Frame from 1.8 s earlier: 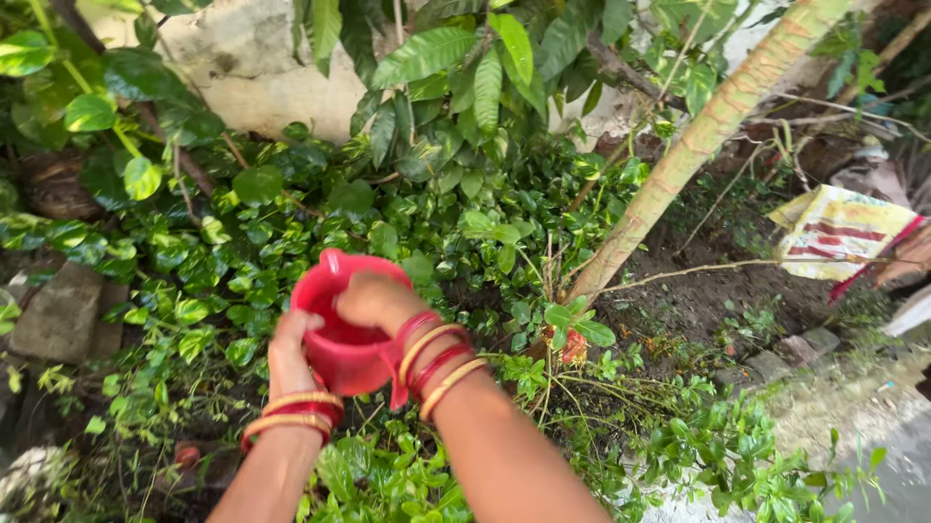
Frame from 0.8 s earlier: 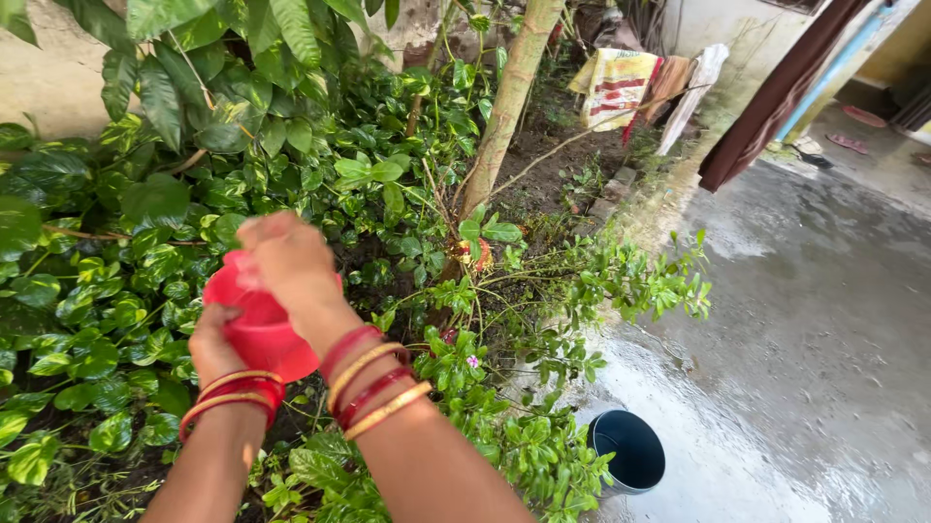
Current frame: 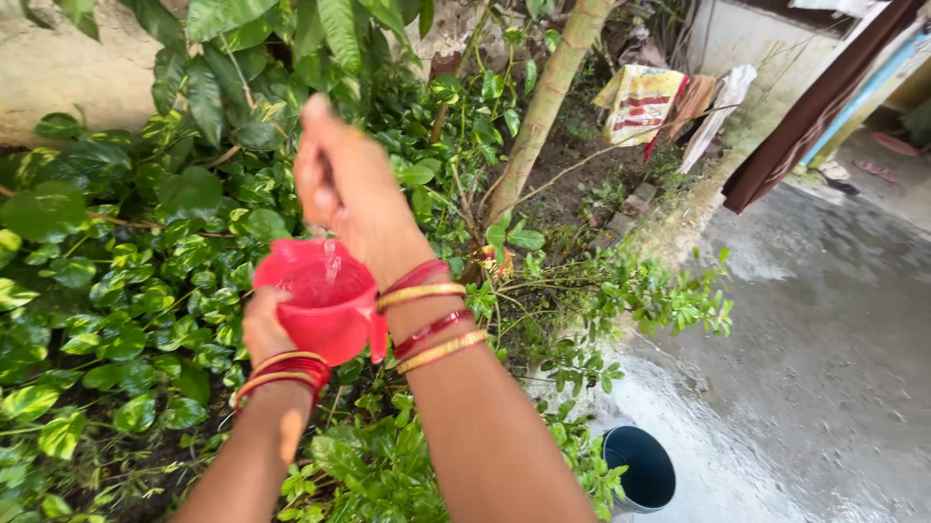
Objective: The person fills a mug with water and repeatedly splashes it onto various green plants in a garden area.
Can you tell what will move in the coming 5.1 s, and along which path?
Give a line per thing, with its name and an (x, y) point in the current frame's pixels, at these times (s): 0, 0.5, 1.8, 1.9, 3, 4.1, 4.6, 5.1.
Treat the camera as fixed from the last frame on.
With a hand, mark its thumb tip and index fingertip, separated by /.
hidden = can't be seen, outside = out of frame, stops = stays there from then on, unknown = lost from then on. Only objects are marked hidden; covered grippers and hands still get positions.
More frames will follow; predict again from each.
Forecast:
red plastic mug: (320, 301) (313, 298) (324, 307) (327, 306) (312, 305) (329, 317) (323, 323) (343, 318)
left hand: (284, 283)/(299, 267) (268, 286)/(280, 276) (282, 298)/(301, 284) (284, 299)/(303, 285) (267, 300)/(281, 281) (285, 306)/(301, 288) (277, 314)/(293, 296) (297, 306)/(301, 302)
right hand: (326, 123)/(327, 172) (365, 209)/(370, 207) (392, 247)/(388, 257) (390, 236)/(384, 250) (364, 170)/(381, 209) (293, 205)/(316, 236) (315, 243)/(328, 249) (314, 315)/(325, 310)

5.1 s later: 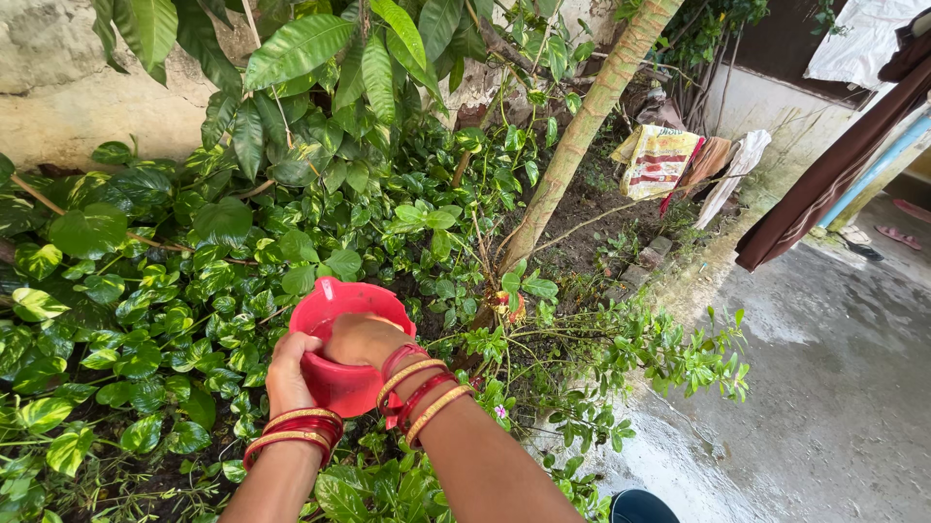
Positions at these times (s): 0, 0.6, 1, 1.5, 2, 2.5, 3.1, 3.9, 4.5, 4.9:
red plastic mug: (349, 349) (318, 358) (333, 362) (299, 372) (300, 387) (198, 414) (140, 474) outside outside outside
left hand: (306, 335)/(309, 331) (275, 351)/(290, 328) (289, 353)/(291, 346) (252, 368)/(265, 342) (252, 378)/(261, 358) (110, 431)/(132, 420) (52, 508)/(43, 484) outside outside outside
right hand: (321, 346)/(332, 342) (344, 261)/(358, 270) (308, 364)/(323, 353) (342, 230)/(369, 262) (278, 357)/(293, 363) (99, 242)/(169, 286) (115, 476)/(115, 470) outside outside outside

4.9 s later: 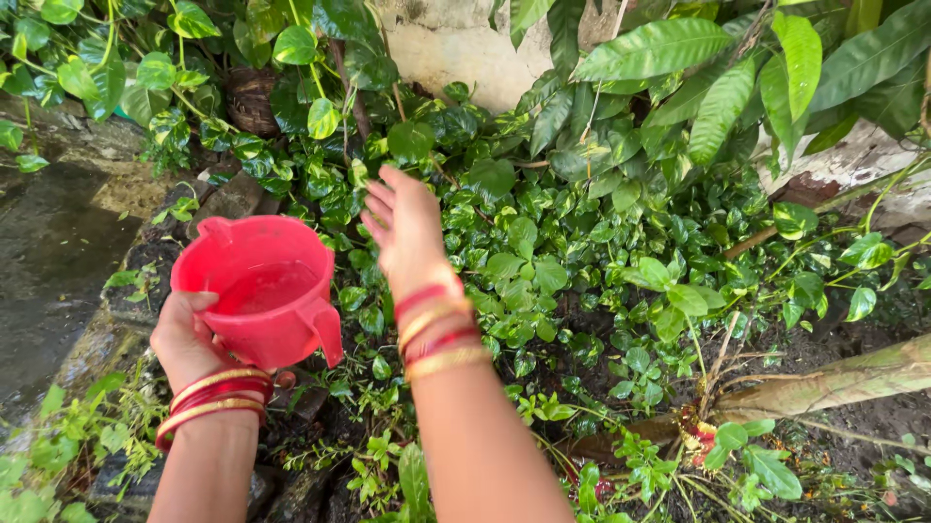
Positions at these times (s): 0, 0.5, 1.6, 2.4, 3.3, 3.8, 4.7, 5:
red plastic mug: (258, 289) (269, 302) (286, 312) (297, 310) (287, 305) stops
left hand: (202, 294)/(225, 264) (225, 302)/(241, 281) (224, 300)/(230, 273) (242, 300)/(249, 273) (227, 290)/(238, 279) (234, 296)/(242, 279) (232, 299)/(238, 283) (237, 292)/(244, 269)
right hand: (387, 164)/(383, 161) (246, 241)/(245, 244) (401, 172)/(374, 211) (269, 274)/(259, 287) (364, 131)/(348, 167) (300, 207)/(297, 221) (382, 147)/(375, 167) (277, 201)/(275, 220)

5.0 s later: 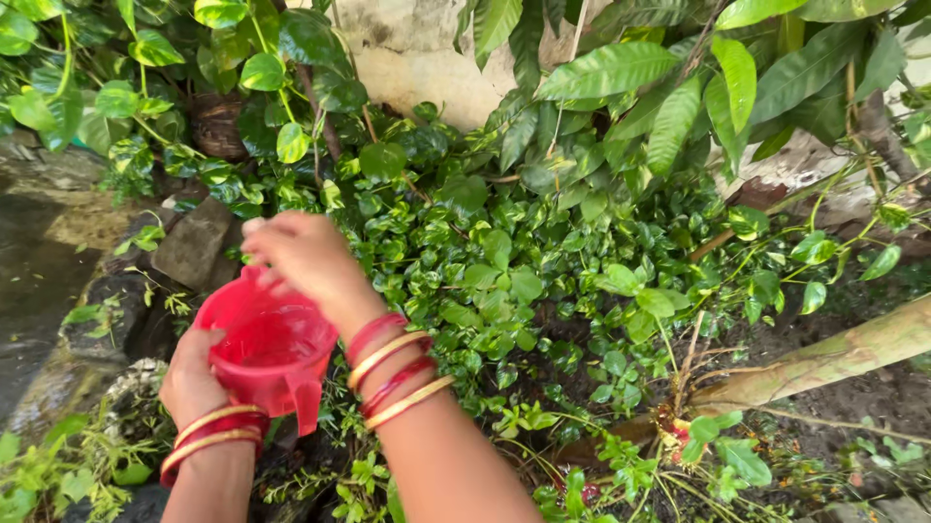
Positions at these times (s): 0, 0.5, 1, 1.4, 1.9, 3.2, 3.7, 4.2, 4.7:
red plastic mug: (269, 343) (285, 339) (292, 326) (317, 331) (372, 321) (491, 320) (509, 327) (512, 308) (512, 311)
left hand: (216, 327)/(223, 303) (232, 325)/(236, 301) (238, 312)/(238, 288) (268, 315)/(271, 290) (324, 300)/(334, 279) (466, 281)/(470, 270) (489, 283)/(495, 276) (492, 259)/(497, 257) (489, 264)/(494, 257)
right hand: (255, 233)/(253, 252) (256, 337)/(263, 347) (435, 212)/(422, 228) (301, 330)/(304, 336) (414, 194)/(430, 246) (629, 191)/(625, 189) (494, 303)/(498, 315) (521, 240)/(510, 259) (601, 193)/(610, 201)

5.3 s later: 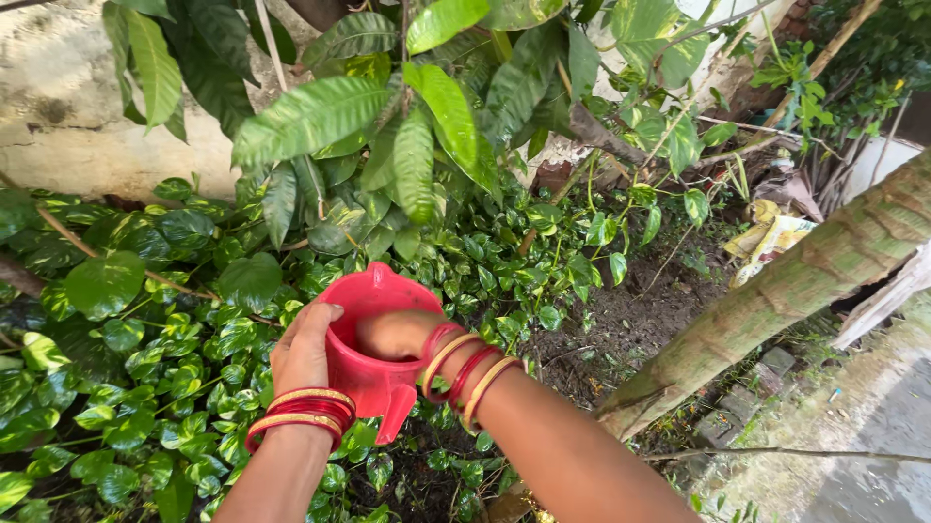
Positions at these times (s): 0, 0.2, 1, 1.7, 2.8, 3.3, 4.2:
left hand: (329, 308)/(337, 301) (320, 314)/(322, 306) (311, 321)/(315, 312) (324, 308)/(333, 300) (306, 306)/(314, 297) (316, 296)/(324, 289) (315, 308)/(323, 302)
right hand: (354, 343)/(358, 344) (397, 216)/(407, 206) (352, 249)/(350, 273) (352, 340)/(361, 351) (367, 138)/(387, 156) (329, 329)/(322, 330) (332, 343)/(335, 345)

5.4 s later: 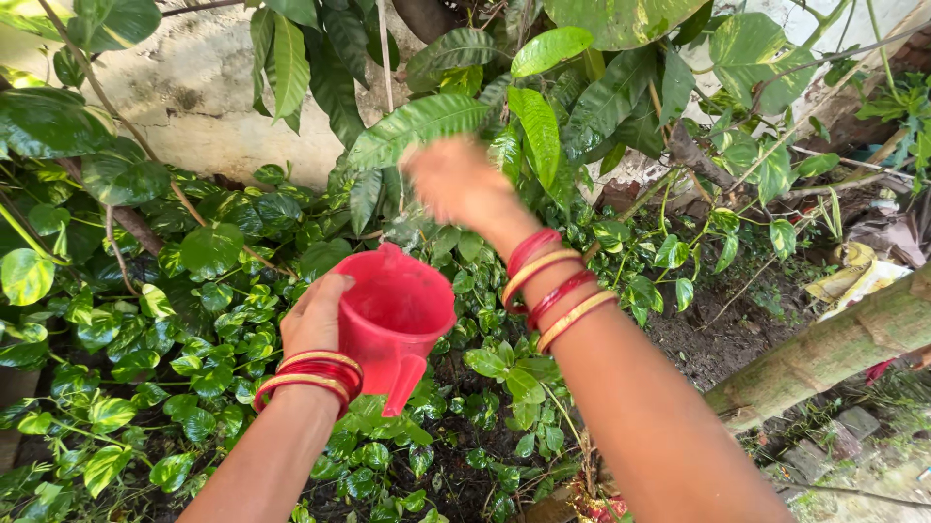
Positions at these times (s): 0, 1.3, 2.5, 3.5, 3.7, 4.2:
right hand: (413, 161)/(425, 185) (369, 270)/(375, 283) (363, 314)/(357, 314) (353, 312)/(349, 308) (384, 259)/(410, 273) (386, 242)/(393, 243)

